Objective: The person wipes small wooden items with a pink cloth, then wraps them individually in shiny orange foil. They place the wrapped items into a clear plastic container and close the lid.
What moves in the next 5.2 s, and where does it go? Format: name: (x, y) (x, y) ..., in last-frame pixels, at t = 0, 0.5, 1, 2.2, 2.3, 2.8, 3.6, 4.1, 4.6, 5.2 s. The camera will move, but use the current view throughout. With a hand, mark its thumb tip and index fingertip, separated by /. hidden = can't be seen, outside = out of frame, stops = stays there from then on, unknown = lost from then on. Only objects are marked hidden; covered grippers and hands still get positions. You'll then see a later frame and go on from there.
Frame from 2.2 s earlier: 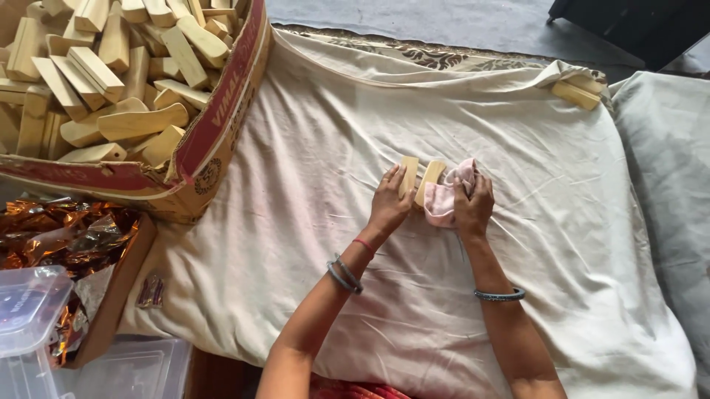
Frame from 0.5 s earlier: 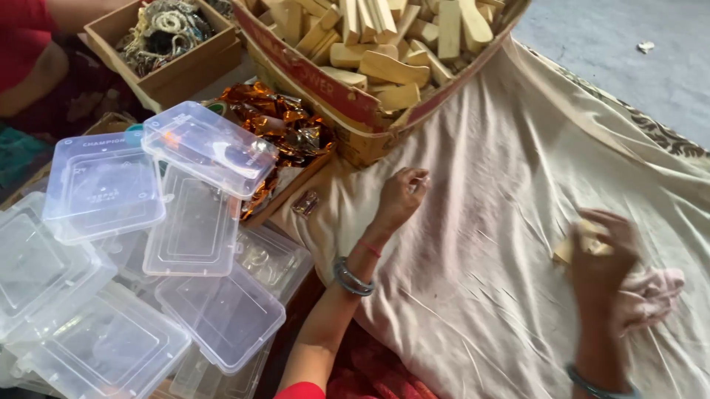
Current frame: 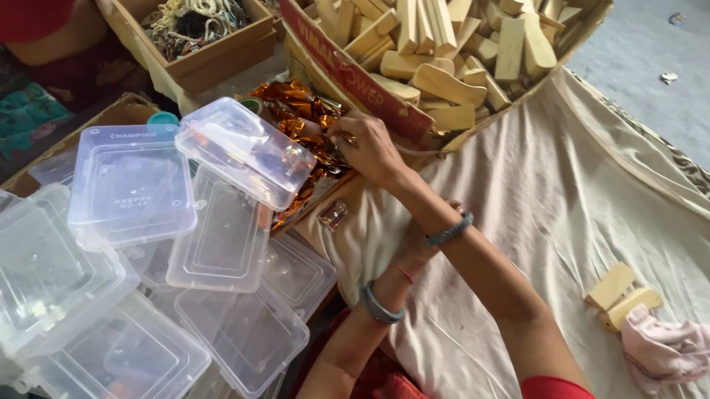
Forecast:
orange and silver foil sheet: (322, 135) (304, 131) (363, 143) (460, 253) (462, 254) (469, 258) (485, 279) (508, 254) (535, 283) (541, 294)
left hand: (458, 214)/(459, 204) (453, 215)/(454, 201) (449, 205)/(449, 195) (459, 210)/(480, 222) (472, 217)/(492, 230) (463, 202)/(479, 218) (499, 285)/(512, 250) (512, 260)/(509, 251) (548, 291)/(549, 278) (528, 267)/(530, 273)
right hand: (332, 138)/(333, 131) (315, 128)/(317, 129) (381, 120)/(386, 121) (523, 236)/(526, 240) (523, 241)/(524, 244) (524, 223)/(523, 223) (553, 258)/(555, 252) (570, 282)/(590, 271) (565, 290)/(573, 280) (557, 304)/(568, 284)

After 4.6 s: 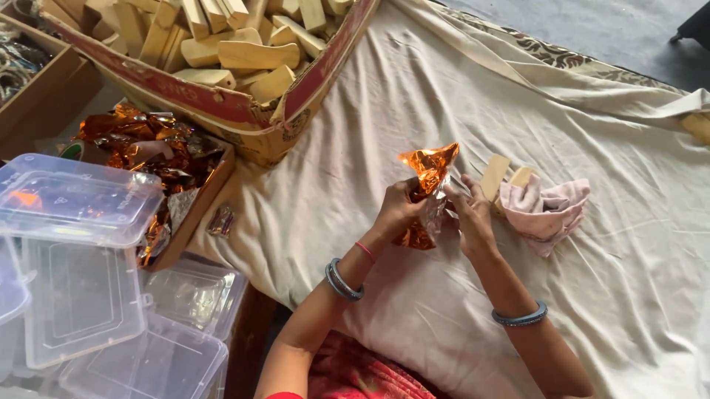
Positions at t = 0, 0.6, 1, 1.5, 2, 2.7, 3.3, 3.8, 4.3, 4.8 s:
orange and silver foil sheet: (426, 194) (434, 200) (453, 204) (424, 209) (441, 219) (434, 217) (431, 205) (427, 216) (423, 217) (431, 217)
left hand: (437, 196)/(436, 184) (415, 182)/(420, 187) (431, 196)/(435, 186) (421, 190)/(427, 178) (428, 201)/(430, 197) (407, 195)/(404, 179) (415, 194)/(410, 178) (394, 186)/(398, 166) (462, 200)/(461, 180) (448, 196)/(444, 173)
right hand: (449, 189)/(461, 176) (448, 204)/(455, 181) (468, 200)/(478, 179) (463, 200)/(463, 192) (464, 201)/(482, 168) (460, 205)/(470, 177) (406, 214)/(412, 188) (414, 206)/(438, 172) (419, 217)/(428, 184) (425, 238)/(440, 204)

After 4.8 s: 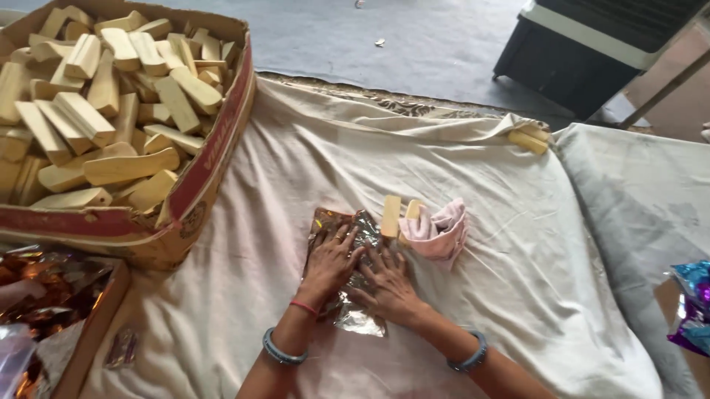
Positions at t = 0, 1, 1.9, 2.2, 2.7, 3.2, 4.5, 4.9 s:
pink cloth: (435, 233) (485, 228) (499, 235) stops
curved wooden handle: (413, 213) (413, 213) (342, 257) (350, 231) (361, 231) (358, 231) (354, 238) (359, 244)
left hand: (361, 246)/(353, 225) (373, 266)/(359, 225) (369, 271)/(359, 226) (372, 267)/(357, 231) (347, 248)/(336, 210) (354, 251)/(339, 213) (341, 244)/(348, 212) (337, 237)/(342, 238)
right hand: (352, 292)/(358, 254) (495, 226)/(502, 203) (359, 283)/(349, 255) (366, 244)/(355, 222) (373, 243)/(366, 222) (361, 243)/(355, 222) (373, 239)/(367, 235) (375, 227)/(374, 224)

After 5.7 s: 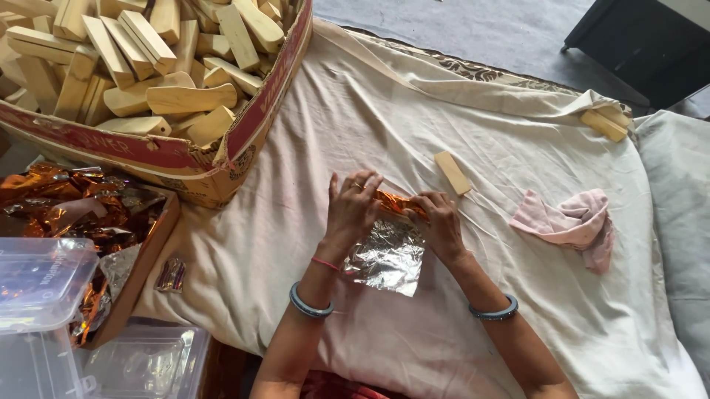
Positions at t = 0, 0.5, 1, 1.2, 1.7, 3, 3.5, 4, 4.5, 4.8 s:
orange and silver foil sheet: (389, 241) (387, 237) (387, 228) (398, 223) (393, 225) (399, 233) (395, 228) (406, 229) (406, 228) (401, 225)
left hand: (381, 198)/(378, 175) (364, 194)/(360, 192) (413, 243)/(402, 236) (394, 203)/(393, 187) (371, 194)/(362, 178) (385, 199)/(389, 188) (351, 191)/(365, 166) (382, 207)/(387, 191) (379, 209)/(387, 189) (354, 197)/(363, 170)
right hand: (405, 213)/(412, 202) (406, 212)/(416, 195) (413, 202)/(423, 191) (413, 205)/(423, 194) (408, 208)/(422, 199) (413, 212)/(418, 199) (414, 210)/(415, 200) (415, 218)/(419, 195) (418, 215)/(420, 198) (420, 218)/(423, 203)

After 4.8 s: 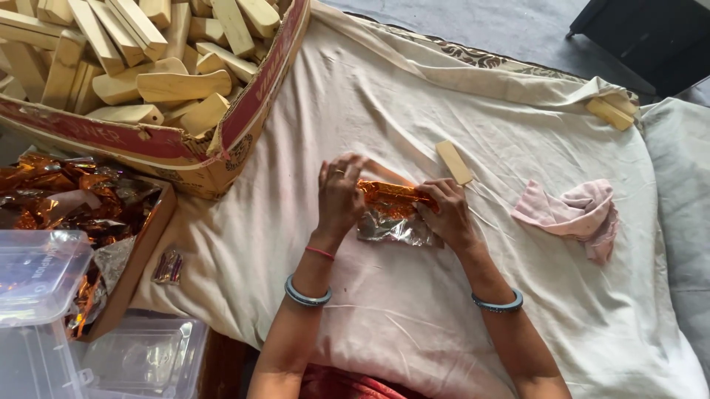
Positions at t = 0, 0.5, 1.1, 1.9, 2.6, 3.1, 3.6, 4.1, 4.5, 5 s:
orange and silver foil sheet: (396, 212) (396, 210) (403, 212) (399, 210) (402, 211) (407, 211) (415, 201) stops
left hand: (348, 184)/(358, 156) (368, 196)/(376, 184) (383, 212)/(384, 194) (378, 212)/(376, 195) (383, 220)/(377, 202) (394, 221)/(391, 186) (398, 222)/(395, 186) (405, 220)/(402, 184) (404, 218)/(401, 185) (404, 214)/(401, 178)
right hand: (415, 205)/(418, 189) (415, 207)/(417, 194) (418, 209)/(419, 198) (416, 213)/(422, 200) (416, 225)/(418, 202) (411, 142)/(407, 128) (446, 59)/(454, 41) (503, 74)/(514, 62) (452, 85)/(458, 67) (478, 72)/(490, 58)

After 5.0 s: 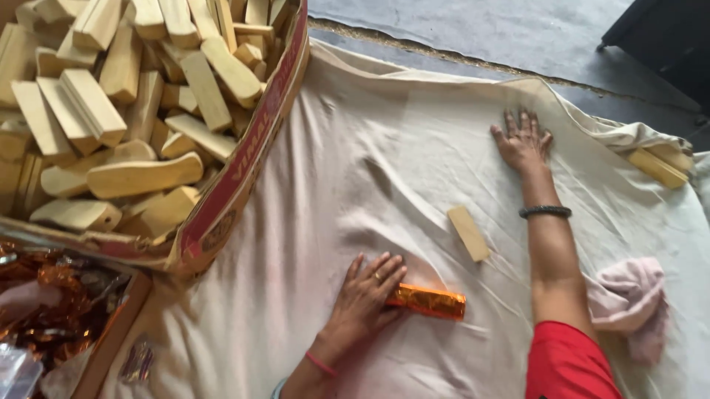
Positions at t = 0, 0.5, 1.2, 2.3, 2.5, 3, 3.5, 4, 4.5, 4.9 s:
straight wooden block: (468, 234) (448, 226) (534, 310) (534, 310) (534, 310) (534, 310) (446, 303) (421, 320) (446, 306) (446, 306)
orange and silver foil sheet: (422, 300) (422, 300) (409, 324) (432, 191) (448, 165) (456, 198) stops
left hand: (406, 312)/(403, 268) (396, 309)/(392, 267) (395, 326)/(391, 266) (389, 316)/(380, 266) (390, 315)/(381, 265) (388, 315)/(379, 266) (404, 374)/(405, 322) outside outside (76, 361)/(56, 333)
right hand: (493, 126)/(508, 108) (453, 236)/(446, 211) (463, 268)/(475, 249) (444, 189)/(440, 170) (460, 165)/(460, 144) (496, 224)/(503, 198) (455, 282)/(453, 256) (407, 323)/(405, 303) (390, 329)/(387, 312) (389, 335)/(384, 319)

